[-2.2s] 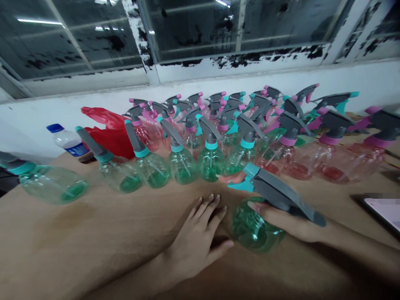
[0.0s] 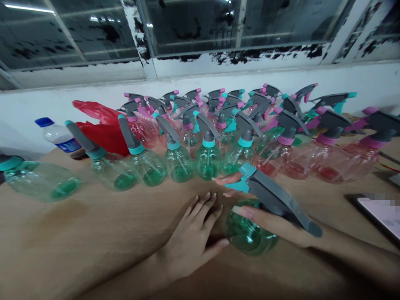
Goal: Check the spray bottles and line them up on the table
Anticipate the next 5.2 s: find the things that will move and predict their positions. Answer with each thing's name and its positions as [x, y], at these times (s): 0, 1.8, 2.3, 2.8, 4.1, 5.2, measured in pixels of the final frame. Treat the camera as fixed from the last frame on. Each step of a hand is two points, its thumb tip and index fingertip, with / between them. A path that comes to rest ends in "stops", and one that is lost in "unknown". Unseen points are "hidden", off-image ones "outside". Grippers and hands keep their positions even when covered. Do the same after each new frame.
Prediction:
right hand: [237, 211]/[220, 181] [239, 200]/[239, 201] [235, 202]/[229, 180] [235, 202]/[227, 178] unknown

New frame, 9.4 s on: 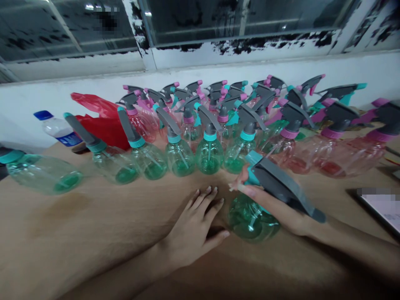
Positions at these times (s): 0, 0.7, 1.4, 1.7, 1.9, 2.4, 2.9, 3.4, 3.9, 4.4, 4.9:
green spray bottle with grey and teal trigger: [255, 203] [255, 202] [255, 204] [246, 213] [224, 222] [113, 280] [51, 225] [72, 184] [75, 176] [73, 168] [73, 168]
green spray bottle with grey and teal trigger: [111, 160] [111, 160] [111, 160] [111, 160] [111, 160] [111, 160] [111, 160] [110, 169] [109, 172] [111, 200] [187, 226]
left hand: [228, 235]/[223, 201] [228, 235]/[224, 201] [229, 235]/[224, 200] [231, 246]/[226, 201] [231, 257]/[216, 203] [163, 289]/[148, 236] [68, 230]/[47, 214] [81, 188]/[61, 178] [82, 180]/[65, 169] [74, 212]/[68, 193] [198, 268]/[180, 212]

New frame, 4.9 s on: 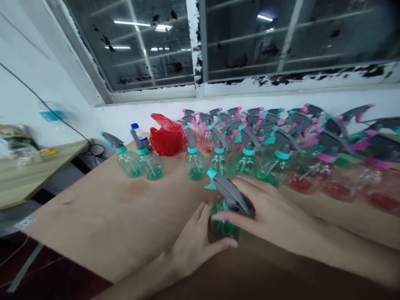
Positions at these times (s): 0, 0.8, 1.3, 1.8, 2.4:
green spray bottle with grey and teal trigger: [226, 215] [278, 214] [287, 206] [288, 199] [290, 197]
left hand: [237, 244]/[223, 201] [300, 253]/[273, 198] [267, 243]/[256, 197] [262, 232]/[257, 198] [263, 232]/[257, 199]
right hand: [219, 210]/[228, 201] [274, 193]/[266, 181] [281, 182]/[271, 175] [282, 178]/[269, 165] [286, 182]/[277, 170]

